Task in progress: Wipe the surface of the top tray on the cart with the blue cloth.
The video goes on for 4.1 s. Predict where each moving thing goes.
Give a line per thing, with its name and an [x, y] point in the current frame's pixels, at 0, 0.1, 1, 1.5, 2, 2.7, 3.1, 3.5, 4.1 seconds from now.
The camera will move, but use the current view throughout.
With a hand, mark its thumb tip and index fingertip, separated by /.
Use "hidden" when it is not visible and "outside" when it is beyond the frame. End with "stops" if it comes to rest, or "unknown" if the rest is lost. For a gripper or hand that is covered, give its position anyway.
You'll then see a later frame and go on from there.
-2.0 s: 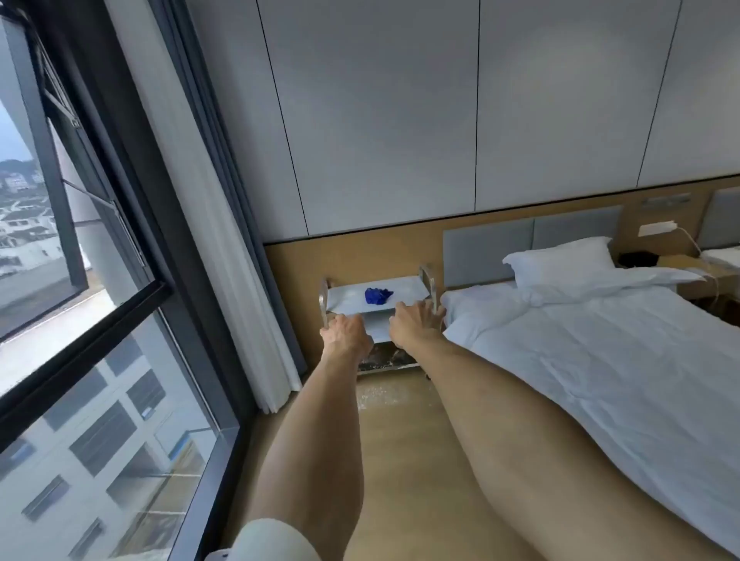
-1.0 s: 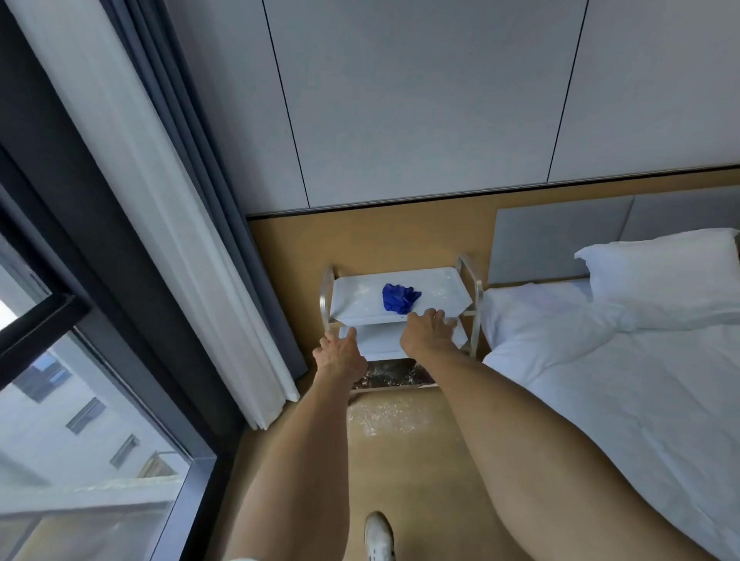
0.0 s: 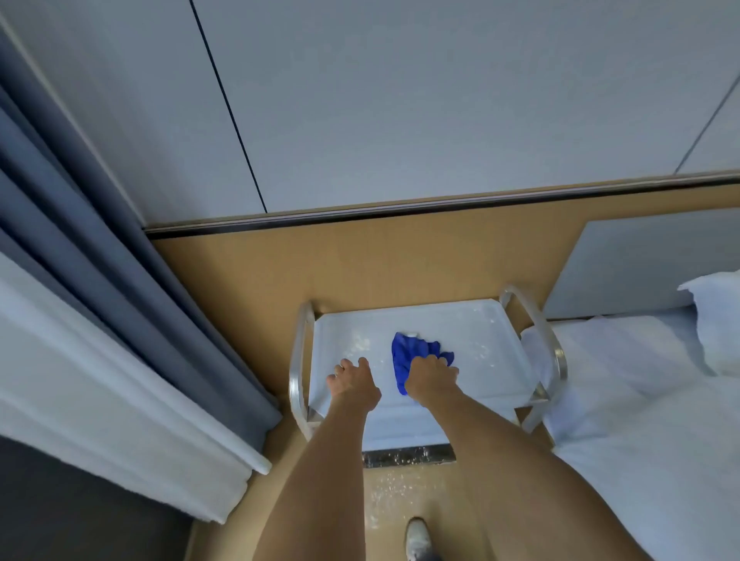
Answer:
blue cloth: [416, 356] [418, 366] [404, 356] [368, 402] [354, 354] [359, 356] [365, 446] [363, 404] [356, 444]
left hand: [369, 390]/[361, 366] [368, 369]/[363, 348] [302, 311]/[296, 311] stops
right hand: [416, 379]/[418, 371] [407, 354]/[410, 347] [370, 324]/[381, 315] [330, 366]/[338, 360] [312, 330]/[320, 324] [315, 331]/[322, 322] [323, 407]/[326, 401] [314, 363]/[322, 361] [319, 401]/[324, 394]

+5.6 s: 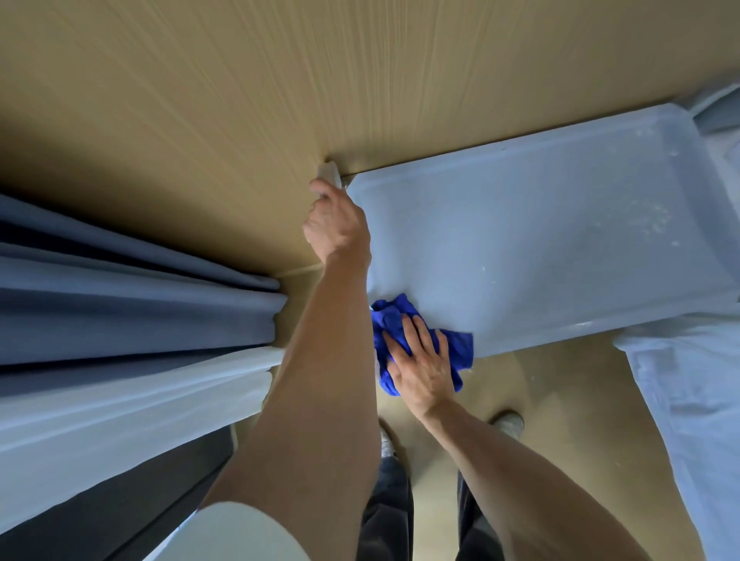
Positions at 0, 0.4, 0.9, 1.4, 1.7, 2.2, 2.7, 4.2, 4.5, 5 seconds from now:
blue cloth: [417, 345] [405, 291] [368, 277] [387, 346] [374, 314] [387, 351] [410, 240] [458, 311] [395, 240] [409, 211]
left hand: [330, 202]/[308, 187] [326, 200]/[304, 188] [292, 201]/[271, 199] [291, 207]/[269, 191] [292, 204]/[270, 191] [295, 200]/[273, 192] [290, 206]/[270, 192] [336, 252]/[329, 261] stops
right hand: [399, 354]/[393, 334] [371, 287]/[378, 270] [335, 271]/[338, 259] [354, 350]/[356, 336] [330, 316]/[336, 295] [369, 351]/[380, 338] [395, 234]/[404, 223] [444, 320]/[451, 302] [375, 233]/[375, 219] [394, 196]/[401, 178]

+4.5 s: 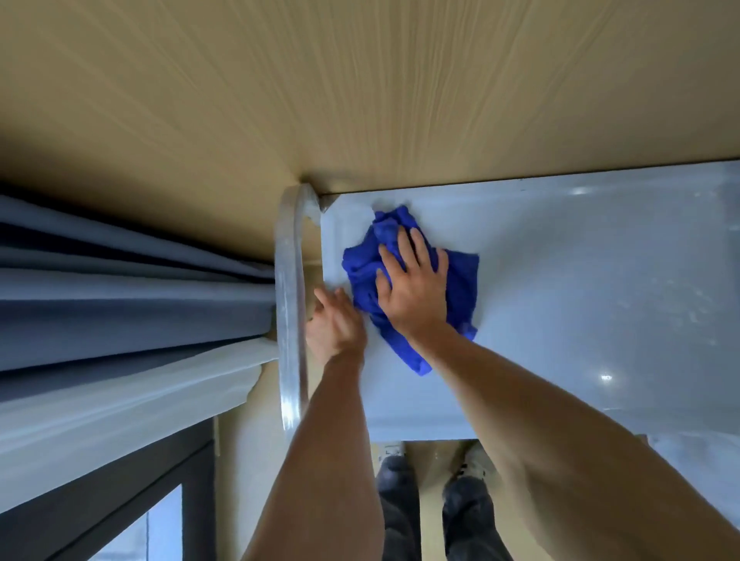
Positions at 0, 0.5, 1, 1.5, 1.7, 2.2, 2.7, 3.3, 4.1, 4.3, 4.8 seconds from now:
blue cloth: [409, 282] [432, 248] [446, 386] [449, 379] [450, 376] [496, 235] [505, 395] [420, 319] [483, 397] [615, 386] outside
left hand: [335, 290]/[326, 299] [337, 291]/[329, 298] [338, 290]/[327, 296] [339, 294]/[318, 281] [382, 282]/[383, 244] [403, 264]/[392, 238] [392, 265]/[390, 235] [332, 274]/[329, 279] [427, 270]/[389, 231] [428, 282]/[402, 242] [505, 293]/[480, 265]
right hand: [386, 270]/[389, 251] [417, 228]/[429, 206] [433, 386]/[446, 365] [434, 375]/[448, 351] [438, 373]/[451, 351] [493, 206]/[503, 194] [494, 399]/[499, 377] [385, 320]/[402, 299] [472, 395]/[476, 377] [605, 378]/[611, 364] outside

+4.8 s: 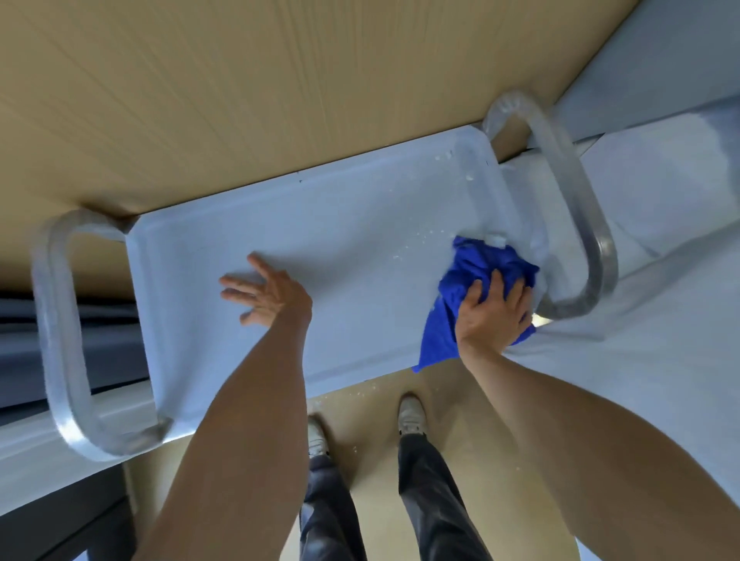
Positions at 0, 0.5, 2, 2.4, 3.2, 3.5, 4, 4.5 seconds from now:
blue cloth: [479, 296] [421, 228] [354, 325] [368, 213] [476, 267] [469, 249] [468, 259] [462, 199]
left hand: [276, 275]/[250, 256] [276, 286]/[253, 260] [255, 261]/[233, 236] [297, 238]/[282, 221] [401, 201]/[345, 168] stops
right hand: [480, 284]/[494, 278] [386, 205]/[415, 191] [334, 320]/[339, 304] [346, 196]/[347, 191] [452, 255]/[486, 247] [450, 212]/[474, 206] [464, 227]/[476, 225] [455, 167]/[471, 166]

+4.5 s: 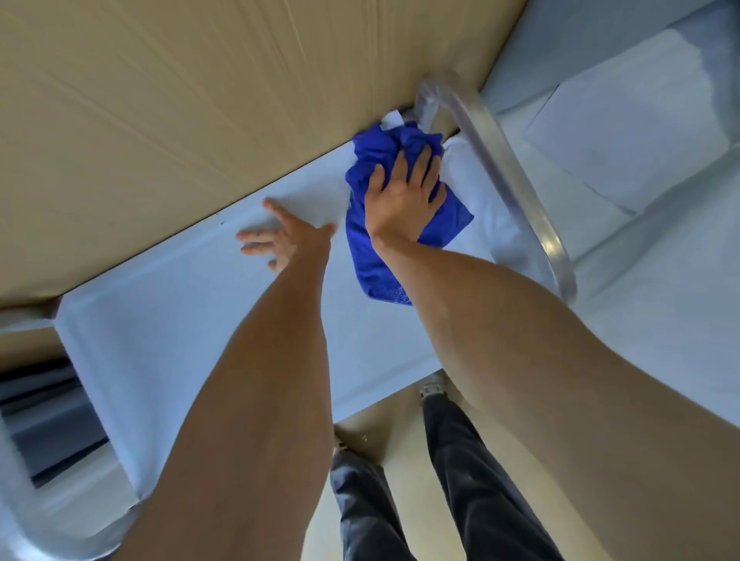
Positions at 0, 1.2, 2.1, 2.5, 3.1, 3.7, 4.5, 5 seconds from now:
blue cloth: [401, 208] [462, 300] [455, 342] [407, 358] [384, 370] [375, 373] [184, 469] [215, 457]
left hand: [332, 226]/[266, 202] [380, 264]/[327, 214] [368, 270]/[328, 227] [285, 328]/[266, 294] [296, 399]/[248, 357] [275, 400]/[266, 360] [30, 513]/[18, 518] [58, 504]/[33, 502]
right hand: [384, 176]/[404, 168] [487, 262]/[513, 269] [450, 358]/[468, 339] [379, 376]/[407, 353] [388, 373]/[400, 348] [341, 417]/[368, 365] [170, 501]/[150, 478] [229, 480]/[204, 451]

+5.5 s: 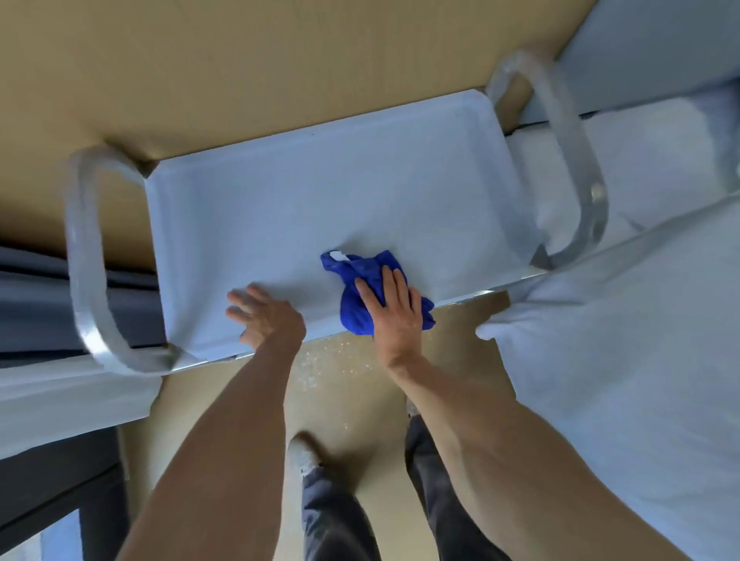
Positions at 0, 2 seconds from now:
blue cloth: [376, 291] [224, 228]
left hand: [276, 305]/[250, 289] [136, 300]/[148, 295]
right hand: [384, 314]/[367, 283] [199, 246]/[199, 206]

